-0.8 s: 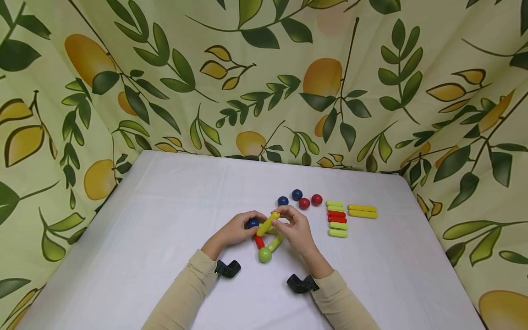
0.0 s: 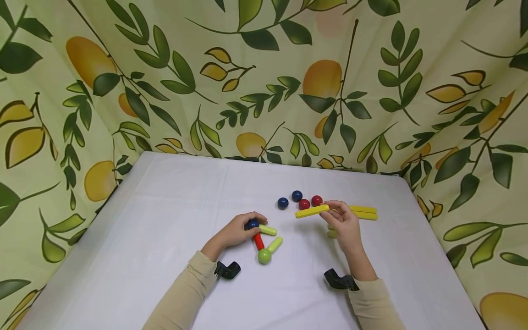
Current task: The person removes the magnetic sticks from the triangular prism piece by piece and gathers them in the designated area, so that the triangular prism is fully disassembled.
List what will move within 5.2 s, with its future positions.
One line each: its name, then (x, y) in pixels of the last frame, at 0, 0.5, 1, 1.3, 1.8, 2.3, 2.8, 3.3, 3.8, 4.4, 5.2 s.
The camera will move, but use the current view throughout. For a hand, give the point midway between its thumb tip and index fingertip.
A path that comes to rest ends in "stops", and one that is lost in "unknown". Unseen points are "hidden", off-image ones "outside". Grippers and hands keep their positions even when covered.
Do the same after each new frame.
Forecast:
long yellow magnetic stick: (312, 211) (361, 211) (368, 219) (367, 221) (360, 221) stops
right hand: (327, 208) (374, 212) (383, 219) (384, 221) (385, 224) (387, 221) (360, 213) (312, 223) (282, 242) (280, 250) (281, 249)

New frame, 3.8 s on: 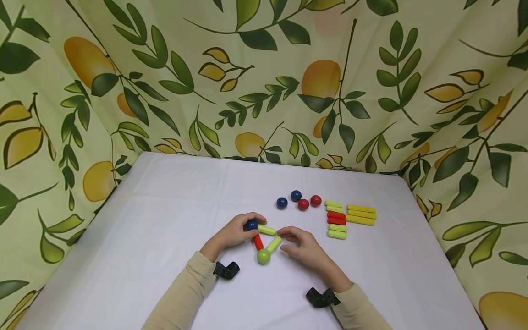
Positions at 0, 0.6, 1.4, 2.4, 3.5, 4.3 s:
short lime magnetic stick: (274, 244) (276, 249) (278, 248) (309, 232) (340, 239) (338, 238)
right hand: (281, 241) (279, 250) (280, 248) (314, 235) (350, 241) (332, 232)

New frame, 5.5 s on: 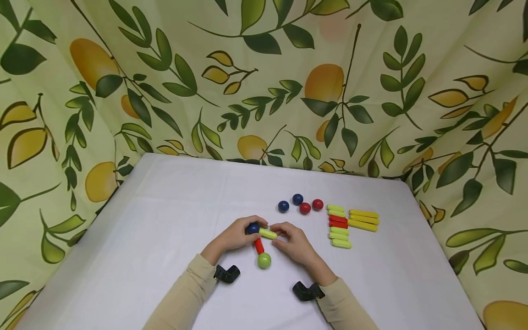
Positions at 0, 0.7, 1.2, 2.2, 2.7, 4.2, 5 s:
short lime magnetic stick: (268, 234) (270, 231) (274, 227) (335, 248) (342, 251) stops
lime green ball: (264, 260) (264, 260) (267, 260) (279, 252) (280, 239) stops
short red magnetic stick: (259, 246) (259, 246) (262, 247) (268, 243) (267, 236) stops
right hand: (273, 237) (276, 234) (280, 230) (343, 249) (352, 254) (297, 234) (278, 239)

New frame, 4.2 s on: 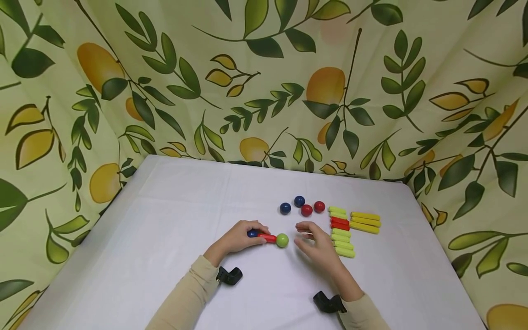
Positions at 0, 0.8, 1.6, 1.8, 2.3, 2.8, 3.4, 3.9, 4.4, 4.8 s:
lime green ball: (282, 240) (283, 239) (297, 218) (293, 216) stops
short red magnetic stick: (268, 238) (268, 237) (267, 235) (266, 235) (266, 235) (266, 235) (269, 235) (281, 227) (326, 250) (344, 259)
right hand: (299, 235) (280, 240) (296, 219) (295, 218) (297, 217) (272, 238) (274, 237) (287, 231) (334, 253) (353, 263)

